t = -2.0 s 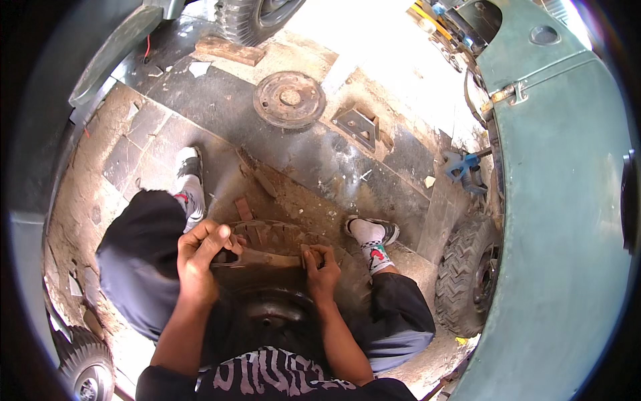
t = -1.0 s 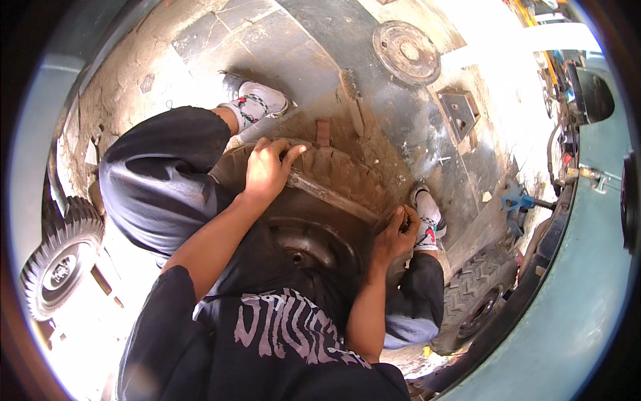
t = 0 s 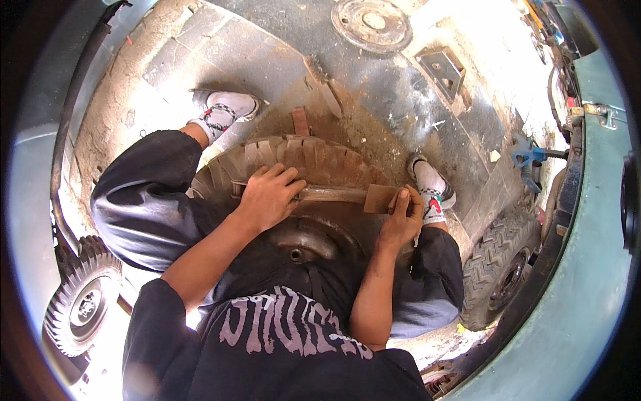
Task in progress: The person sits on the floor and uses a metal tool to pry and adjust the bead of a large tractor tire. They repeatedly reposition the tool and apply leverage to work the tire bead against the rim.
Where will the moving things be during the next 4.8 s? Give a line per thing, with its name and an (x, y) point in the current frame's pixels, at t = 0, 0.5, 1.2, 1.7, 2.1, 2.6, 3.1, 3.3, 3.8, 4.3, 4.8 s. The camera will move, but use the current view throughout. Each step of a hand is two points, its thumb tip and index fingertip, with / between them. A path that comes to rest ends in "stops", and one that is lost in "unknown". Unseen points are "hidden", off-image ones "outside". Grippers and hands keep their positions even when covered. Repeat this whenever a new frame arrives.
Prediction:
rusty metal pedal arm with square plate: (317, 193) (320, 199) (337, 229) (336, 221) (336, 221) (327, 212) (321, 206) (328, 203) (327, 207) stops
small piece of brown sandpaper: (399, 204) (395, 200) (372, 217) (362, 203) (362, 201) (364, 215) (409, 199) (400, 196) (392, 190) (383, 194) (376, 200)
left hand: (295, 204)/(302, 184) (306, 205)/(308, 177) (348, 214)/(356, 199) (355, 215)/(357, 193) (353, 210)/(352, 199) (350, 217)/(348, 207) (296, 225)/(299, 202) (306, 224)/(304, 201) (324, 215)/(302, 223) (335, 214)/(312, 234) (332, 217)/(314, 233)
right hand: (404, 189)/(404, 187) (393, 196)/(402, 191) (373, 216)/(380, 207) (364, 210)/(371, 197) (369, 208)/(373, 200) (374, 213)/(376, 205) (424, 206)/(420, 201) (417, 201)/(415, 195) (396, 195)/(404, 187) (369, 204)/(386, 191) (336, 214)/(379, 192)

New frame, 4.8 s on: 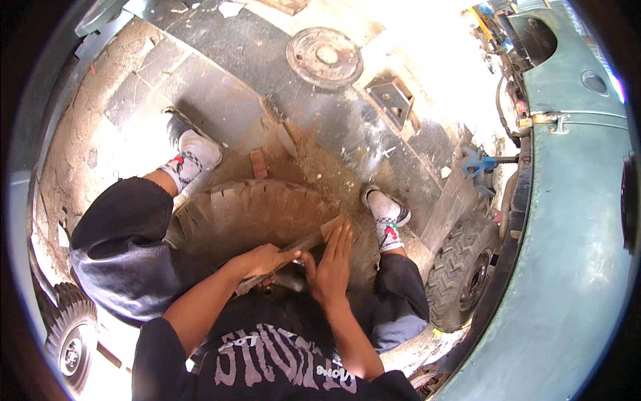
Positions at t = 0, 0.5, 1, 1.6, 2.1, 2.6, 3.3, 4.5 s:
rusty metal pedal arm with square plate: (292, 251) (293, 250) (296, 249) (282, 255) (279, 265) (283, 270) stops
small piece of brown sandpaper: (338, 235) (335, 221) (335, 228) (333, 216) (336, 219) (356, 225) (324, 231) (329, 227)
left hand: (298, 254)/(282, 270) (301, 253)/(283, 277) (300, 250)/(279, 274) (275, 277)/(255, 278) (265, 285)/(251, 265) (276, 298)/(270, 284) (279, 299)/(271, 283) (283, 293)/(270, 298)
right hand: (301, 252)/(340, 227) (312, 229)/(347, 206) (301, 251)/(337, 224) (319, 218)/(345, 200) (338, 222)/(344, 209) (355, 221)/(354, 216) (300, 258)/(332, 226) (312, 248)/(338, 215)

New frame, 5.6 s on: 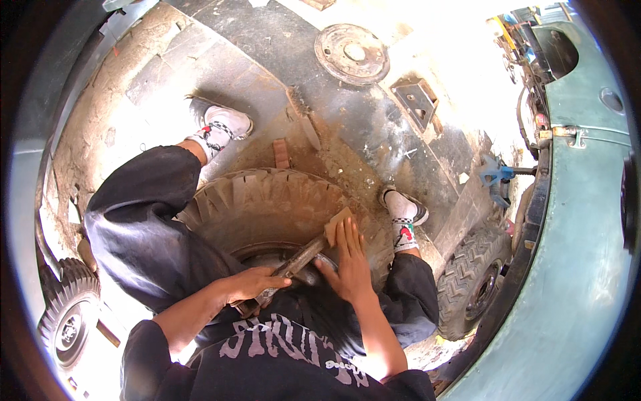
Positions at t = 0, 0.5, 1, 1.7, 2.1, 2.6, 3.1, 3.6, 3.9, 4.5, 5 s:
small piece of brown sandpaper: (335, 232) (341, 234) (334, 237) (335, 228) (338, 224) (335, 225) (338, 225) (337, 225) (330, 208) (339, 230) (339, 227)
left hand: (294, 281)/(282, 284) (297, 283)/(289, 279) (295, 276)/(290, 277) (292, 270)/(286, 278) (294, 274)/(289, 277) (291, 272)/(287, 282) (293, 271)/(288, 282) (294, 275)/(290, 278) (294, 277)/(286, 274) (296, 279)/(289, 273) (300, 278)/(292, 272)
right hand: (317, 260)/(344, 223) (318, 256)/(350, 226) (309, 259)/(345, 230) (338, 228)/(347, 216) (338, 224)/(349, 221) (338, 227)/(347, 224) (339, 227)/(347, 224) (341, 229)/(349, 225) (330, 215)/(339, 210) (343, 230)/(350, 226) (342, 229)/(348, 226)

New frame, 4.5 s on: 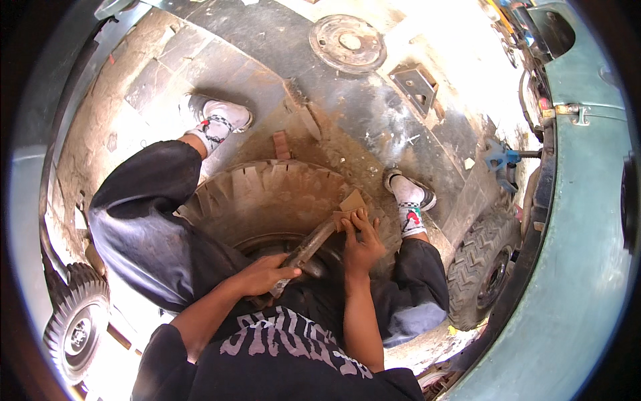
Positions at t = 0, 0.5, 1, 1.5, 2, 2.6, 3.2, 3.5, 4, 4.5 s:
small piece of brown sandpaper: (343, 219) (342, 215) (331, 198) (337, 211) (341, 214) (334, 203) (339, 209) (345, 219) (337, 201) (340, 194)
left hand: (301, 269)/(294, 265) (304, 269)/(296, 264) (302, 268)/(299, 265) (303, 273)/(294, 273) (308, 270)/(292, 278) (308, 269)/(295, 273) (308, 270)/(295, 273) (304, 265)/(292, 274) (296, 260)/(285, 269) (293, 258)/(285, 275)
right hand: (346, 217)/(353, 214) (345, 216)/(352, 213) (333, 200)/(342, 194) (339, 211)/(350, 202) (342, 215)/(352, 207) (339, 207)/(347, 197) (340, 208)/(350, 197) (347, 219)/(357, 208) (338, 204)/(348, 192) (323, 212)/(354, 189)

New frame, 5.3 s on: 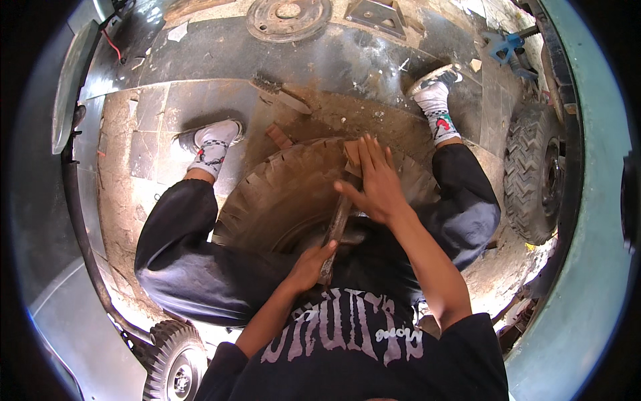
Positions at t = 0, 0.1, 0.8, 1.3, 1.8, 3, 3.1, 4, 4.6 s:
small piece of brown sandpaper: (351, 182) (352, 185) (355, 176) (355, 178) (347, 149) (349, 180) (348, 147) (401, 159) (394, 159)

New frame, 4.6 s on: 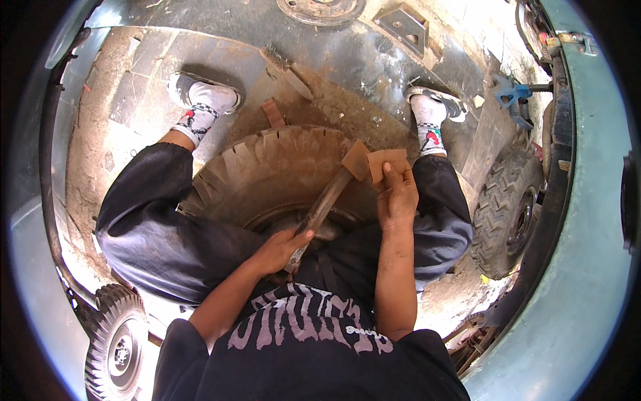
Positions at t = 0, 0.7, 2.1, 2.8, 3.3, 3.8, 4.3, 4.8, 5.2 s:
small piece of brown sandpaper: (388, 164) (362, 166) (361, 159) (368, 166) (361, 155) (359, 151) (382, 160) (379, 159) (353, 157)
left hand: (312, 230)/(305, 248) (312, 230)/(306, 246) (322, 239)/(310, 234) (325, 236)/(313, 232) (324, 229)/(313, 234) (317, 228)/(316, 237) (306, 224)/(297, 233) (312, 220)/(310, 241) (318, 226)/(316, 247)
right hand: (388, 164)/(393, 153) (352, 182)/(368, 157) (327, 194)/(368, 154) (340, 193)/(374, 161) (330, 194)/(366, 156) (343, 169)/(365, 144) (379, 164)/(387, 151) (380, 166)/(380, 151) (351, 171)/(358, 145)

